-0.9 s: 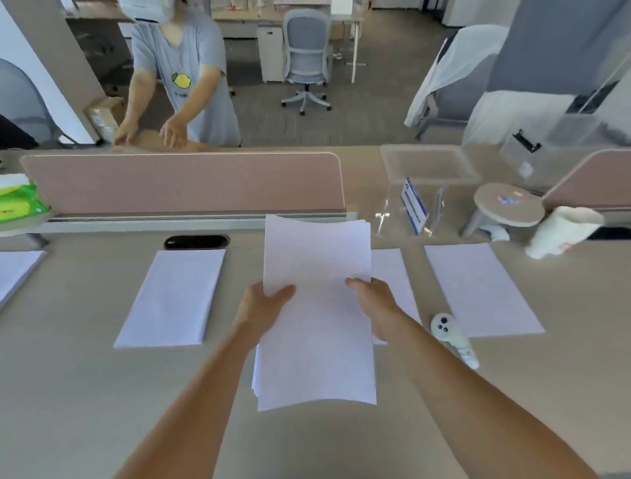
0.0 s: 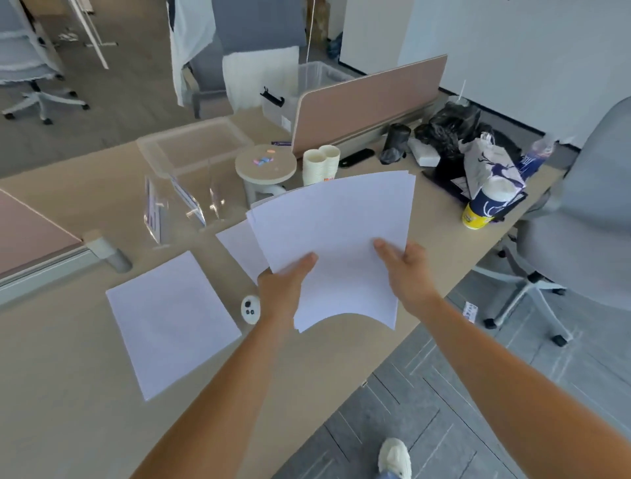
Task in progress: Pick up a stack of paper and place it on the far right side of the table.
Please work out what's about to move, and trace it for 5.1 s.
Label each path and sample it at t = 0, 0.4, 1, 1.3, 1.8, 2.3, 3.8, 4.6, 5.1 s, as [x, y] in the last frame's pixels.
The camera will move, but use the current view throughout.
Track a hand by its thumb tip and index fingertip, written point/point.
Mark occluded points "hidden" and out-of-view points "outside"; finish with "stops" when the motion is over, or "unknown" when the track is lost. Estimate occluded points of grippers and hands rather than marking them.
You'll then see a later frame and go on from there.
stack of white paper: [340, 249] [421, 220] [396, 224] [407, 222] [403, 212] [400, 211] [397, 179] [391, 185] [391, 185]
left hand: [317, 257]/[310, 257] [402, 237]/[396, 235] [379, 240]/[372, 236] [392, 231]/[369, 228] [394, 219]/[389, 213] [396, 218]/[377, 221] [380, 162]/[379, 168] [371, 172]/[361, 187] [371, 176]/[360, 190]
right hand: [378, 241]/[370, 241] [441, 218]/[436, 212] [412, 218]/[413, 211] [420, 212]/[413, 207] [415, 206]/[411, 204] [409, 203]/[406, 193] [395, 153]/[396, 161] [384, 166]/[393, 167] [390, 168]/[398, 168]

